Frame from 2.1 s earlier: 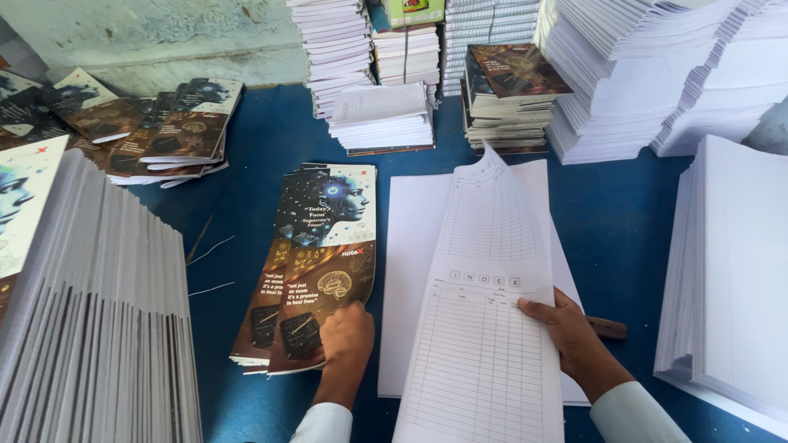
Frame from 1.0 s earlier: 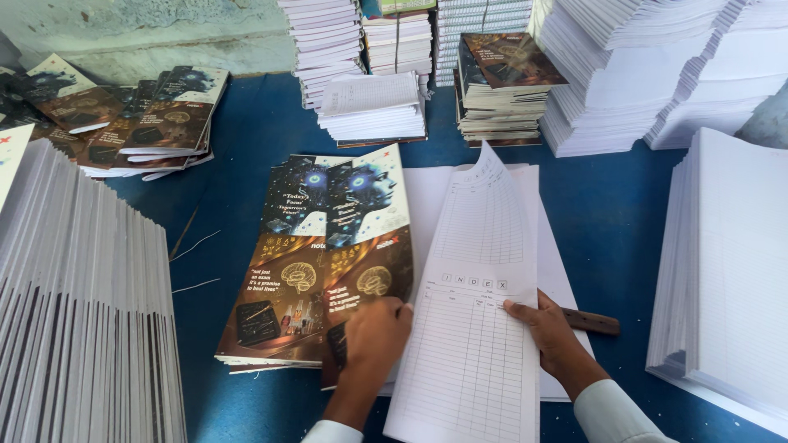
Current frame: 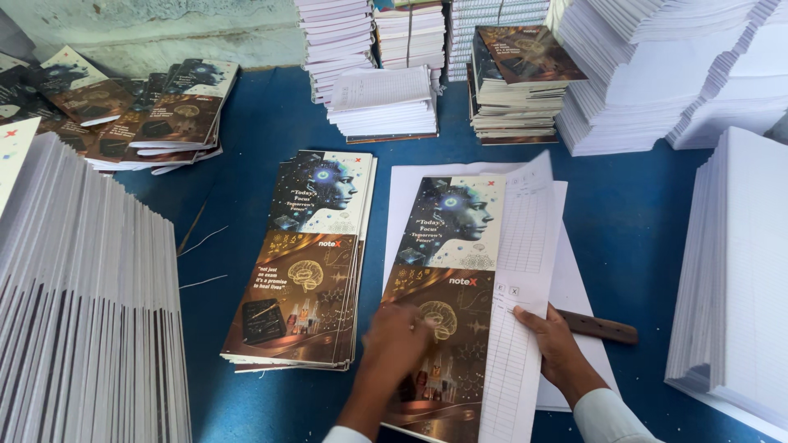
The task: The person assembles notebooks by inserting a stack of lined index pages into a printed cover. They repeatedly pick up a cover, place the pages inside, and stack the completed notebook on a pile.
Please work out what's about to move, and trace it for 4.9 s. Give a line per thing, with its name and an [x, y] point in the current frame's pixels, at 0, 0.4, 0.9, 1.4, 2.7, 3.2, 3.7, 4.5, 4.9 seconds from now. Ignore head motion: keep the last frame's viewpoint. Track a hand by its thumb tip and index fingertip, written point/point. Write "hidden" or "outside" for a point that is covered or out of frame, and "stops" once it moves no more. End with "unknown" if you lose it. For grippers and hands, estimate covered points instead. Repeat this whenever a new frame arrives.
printed noteX notebook cover: [441, 281] [432, 279] [447, 268] [448, 275] [458, 272] [460, 275] [456, 273] stops
bundle of lined pages with index sheet: [520, 295] [510, 292] [528, 272] [522, 269] hidden hidden hidden hidden hidden
left hand: [433, 326]/[417, 325] [406, 315]/[382, 304] [392, 308]/[386, 278] [387, 276]/[384, 259] [390, 277]/[390, 263] [400, 278]/[392, 264] [401, 282]/[400, 267] [403, 283]/[406, 269] [409, 277]/[402, 257]
right hand: [515, 311]/[515, 303] [511, 311]/[510, 303] [516, 302]/[511, 293] [505, 309]/[493, 294] [499, 313]/[488, 304] [500, 317]/[491, 313] [501, 309]/[493, 295] [496, 295]/[501, 274] [497, 290]/[495, 270]

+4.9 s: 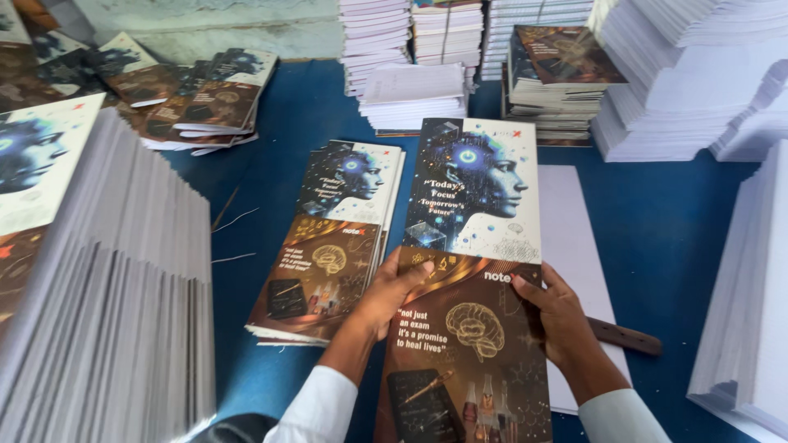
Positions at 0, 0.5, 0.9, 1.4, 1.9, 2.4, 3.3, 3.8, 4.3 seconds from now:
printed noteX notebook cover: [470, 265] [432, 241] [283, 171] outside outside outside outside [76, 104] [76, 104]
left hand: [428, 264]/[421, 245] [378, 239]/[377, 212] [195, 175]/[193, 136] outside outside outside outside outside [221, 166]/[210, 145]
right hand: [514, 281]/[513, 263] [522, 269]/[490, 258] [506, 291]/[496, 285] [490, 304]/[492, 299] [479, 318]/[488, 308] [478, 324]/[491, 313] [481, 324]/[494, 312] [483, 324]/[496, 311] [488, 331]/[501, 309]

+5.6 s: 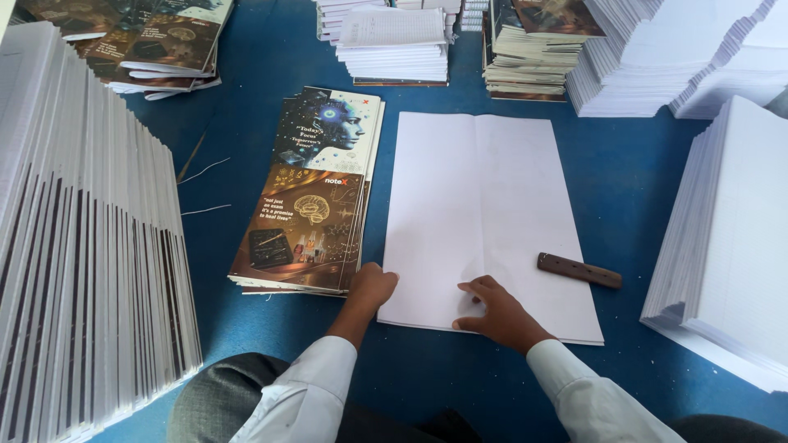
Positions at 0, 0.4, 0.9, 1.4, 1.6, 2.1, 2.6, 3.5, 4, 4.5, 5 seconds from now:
folded bundle of lined pages: [749, 221] [749, 221] [749, 221] [749, 221] [749, 221] [749, 221] [749, 221] [749, 221] [749, 221] outside outside
left hand: [395, 274]/[382, 275] [401, 265]/[399, 268] [414, 266]/[402, 257] [416, 267]/[400, 257] [416, 267]/[399, 257] [416, 266]/[399, 256] [412, 252]/[388, 264] [390, 253]/[383, 259] stops
right hand: [454, 327]/[461, 288] [432, 319]/[437, 300] [424, 301]/[427, 293] [428, 298]/[427, 290] [426, 298]/[426, 292] [430, 295]/[428, 300] [436, 297]/[435, 303] [530, 242]/[528, 239] [675, 251]/[722, 243] [702, 263]/[730, 271] [689, 264]/[729, 253]

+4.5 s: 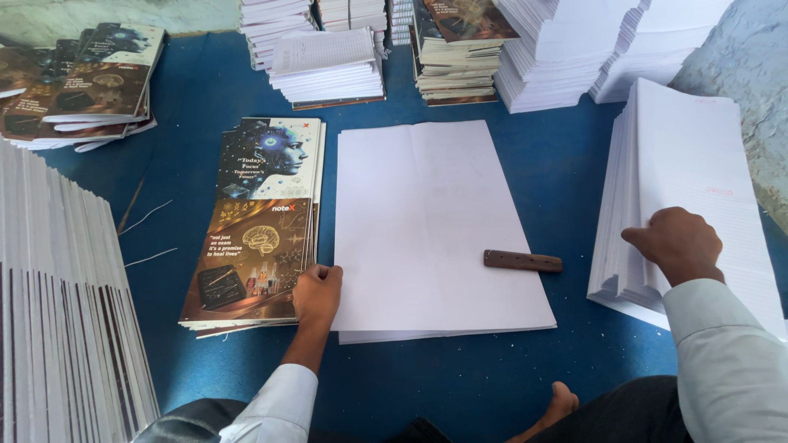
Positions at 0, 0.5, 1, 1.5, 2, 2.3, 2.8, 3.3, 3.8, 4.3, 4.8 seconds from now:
large white index sheet: [428, 221] [429, 223] [429, 222] [430, 223] [429, 219] [431, 218] [430, 220] [421, 222] [383, 230] [371, 222] [372, 221]
folded bundle of lined pages: [702, 197] [700, 198] [702, 194] [691, 206] [669, 210] [660, 209] [657, 197] [563, 180] [457, 209] [439, 206] [437, 208]
left hand: [339, 270]/[335, 278] [340, 270]/[335, 279] [339, 270]/[335, 278] [339, 271]/[333, 281] [339, 269]/[334, 279] [338, 268]/[334, 276] [349, 273]/[342, 272] [336, 271]/[325, 260] [323, 271]/[317, 260] [332, 253]/[331, 242] [335, 253]/[335, 243]
right hand: [627, 237]/[652, 241] [616, 239]/[649, 225] [629, 238]/[654, 235] [634, 226]/[670, 236] [668, 240]/[717, 254] [674, 239]/[709, 252] [683, 222]/[696, 220] [590, 200]/[589, 184] [485, 215]/[487, 201] [466, 216]/[473, 208] [465, 220]/[474, 212]

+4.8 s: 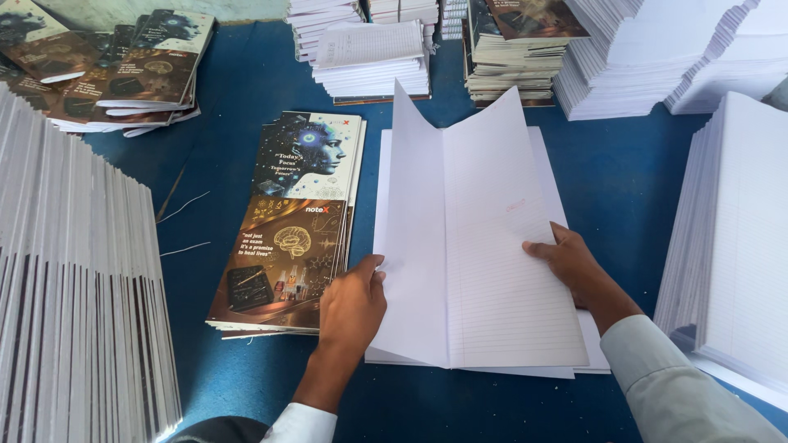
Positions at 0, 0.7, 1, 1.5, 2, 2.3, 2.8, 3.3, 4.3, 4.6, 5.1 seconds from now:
large white index sheet: [422, 240] [417, 242] [421, 244] [470, 233] [490, 237] [486, 234] [487, 234] [434, 236] [389, 192] [453, 210] [479, 220]
folded bundle of lined pages: [505, 236] [503, 240] [505, 240] [525, 227] [534, 213] [531, 214] [532, 212] [498, 233] [484, 209] [501, 234] [498, 338]
left hand: [379, 273]/[379, 260] [384, 273]/[382, 259] [397, 271]/[394, 258] [517, 282]/[513, 262] [466, 254]/[454, 244] [437, 249]/[438, 245] [455, 258]/[442, 238] [415, 225]/[411, 221] [418, 197]/[413, 185] [445, 209]/[432, 187] [455, 213]/[445, 200]
right hand: [527, 245]/[535, 236] [526, 247]/[533, 237] [526, 248]/[531, 240] [526, 253]/[525, 245] [527, 257]/[523, 249] [525, 259]/[521, 252] [520, 258]/[520, 254] [522, 262]/[524, 252] [507, 263]/[504, 247] [493, 277]/[486, 262] [498, 263]/[492, 254]

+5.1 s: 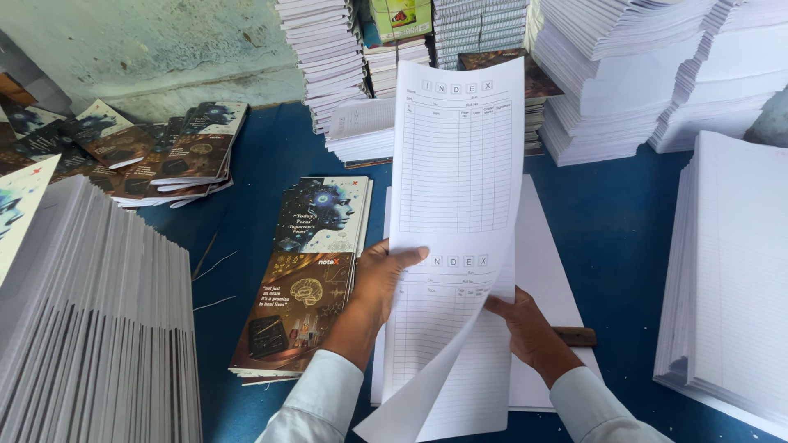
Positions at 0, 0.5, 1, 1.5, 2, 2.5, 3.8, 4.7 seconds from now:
large white index sheet: [453, 258] [446, 257] [473, 267] [452, 266] [440, 275] [433, 281] [432, 290] [451, 318]
left hand: [427, 253]/[421, 243] [421, 247]/[422, 240] [431, 270]/[433, 261] [416, 262]/[417, 256] [408, 266]/[407, 263] [401, 280]/[417, 281] [403, 291]/[411, 288] [408, 333]/[413, 342]
right hand: [474, 295]/[475, 287] [471, 283]/[461, 286] [548, 245]/[505, 234] [481, 272]/[477, 258] [472, 282]/[469, 270] [463, 287]/[462, 279] [456, 288]/[459, 277] [471, 314]/[480, 317]

